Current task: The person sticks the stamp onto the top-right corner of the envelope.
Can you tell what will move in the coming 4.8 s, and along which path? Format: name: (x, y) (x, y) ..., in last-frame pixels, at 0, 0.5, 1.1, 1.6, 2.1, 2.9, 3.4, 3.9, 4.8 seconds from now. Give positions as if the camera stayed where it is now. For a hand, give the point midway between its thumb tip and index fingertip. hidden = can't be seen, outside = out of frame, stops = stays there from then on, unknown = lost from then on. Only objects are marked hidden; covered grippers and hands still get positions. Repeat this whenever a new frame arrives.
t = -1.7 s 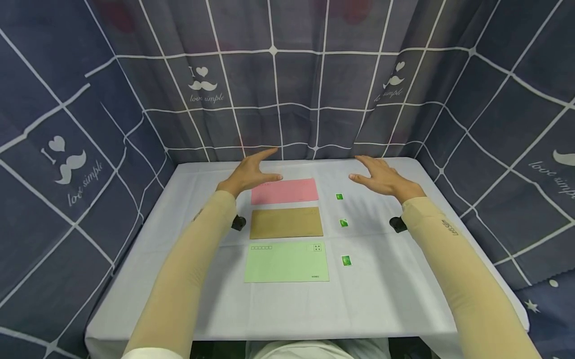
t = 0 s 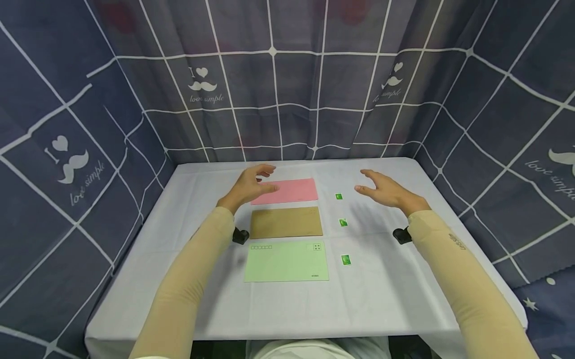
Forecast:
left hand: (275, 178) (277, 183) (279, 190) (283, 194) (285, 199) (282, 213) (283, 222) (285, 228) (286, 238)
right hand: (358, 178) (357, 182) (354, 190) (353, 195) (352, 197) (348, 208) (348, 213) (346, 217) (344, 234)

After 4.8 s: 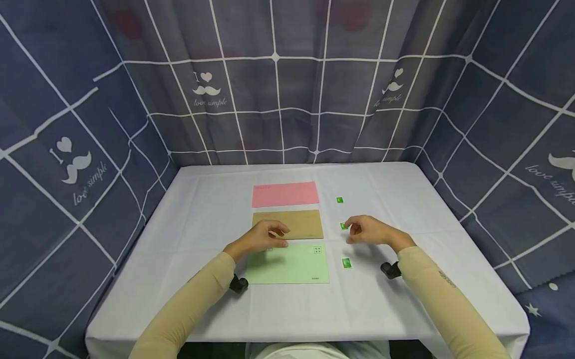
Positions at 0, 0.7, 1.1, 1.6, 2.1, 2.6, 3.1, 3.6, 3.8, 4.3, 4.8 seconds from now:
left hand: (286, 240) (287, 245) (287, 246) (287, 249) (287, 252) (285, 255) stops
right hand: (345, 237) (345, 252) (346, 257) (346, 259) (346, 259) (345, 262) (345, 264) (346, 264) (346, 264) (343, 261) (339, 256)

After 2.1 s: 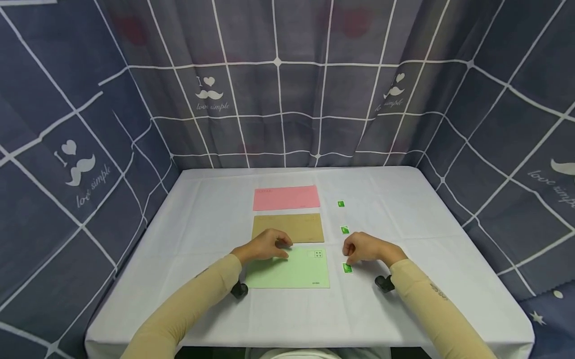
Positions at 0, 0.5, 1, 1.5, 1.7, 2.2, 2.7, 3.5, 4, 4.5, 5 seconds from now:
green postage stamp: (348, 267) (348, 267) (348, 267) (347, 268) (347, 268) (345, 266) (340, 262) (328, 255) (319, 254) (315, 253) (311, 254)
right hand: (347, 263) (346, 266) (346, 268) (347, 268) (346, 268) (344, 265) (340, 260) (326, 253) (318, 253) (313, 251) (309, 252)

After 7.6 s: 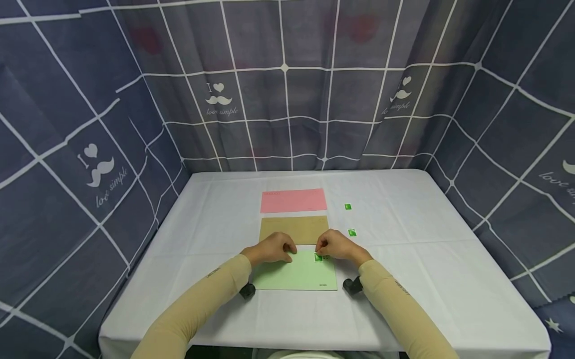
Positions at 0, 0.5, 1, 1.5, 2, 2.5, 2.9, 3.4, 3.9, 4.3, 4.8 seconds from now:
right hand: (316, 257) (316, 256) (316, 256) (316, 256) (317, 256) (317, 256) (318, 254) (317, 252) (319, 260) (317, 267) (315, 274)

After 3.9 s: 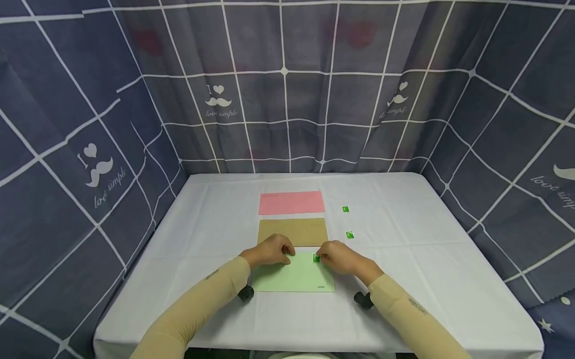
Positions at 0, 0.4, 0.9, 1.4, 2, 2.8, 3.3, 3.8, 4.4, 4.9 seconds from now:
left hand: (290, 264) (290, 263) (289, 263) (290, 263) (290, 263) (290, 263) (290, 264) (290, 268) (289, 262) (290, 238)
right hand: (318, 261) (315, 268) (313, 275) unknown

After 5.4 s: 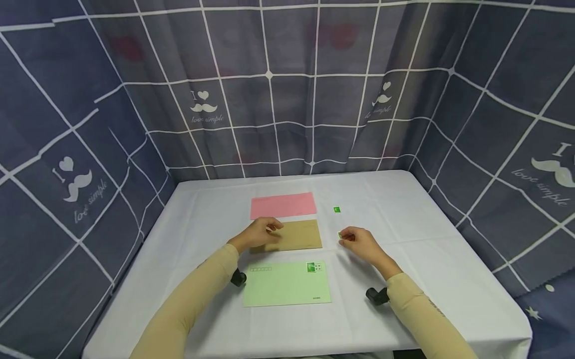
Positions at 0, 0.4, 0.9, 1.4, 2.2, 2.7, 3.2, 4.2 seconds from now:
left hand: (279, 236) (272, 240) (271, 243) (274, 247) (275, 250) stops
right hand: (339, 240) (342, 241) (342, 240) (346, 236) (347, 229) (344, 232) stops

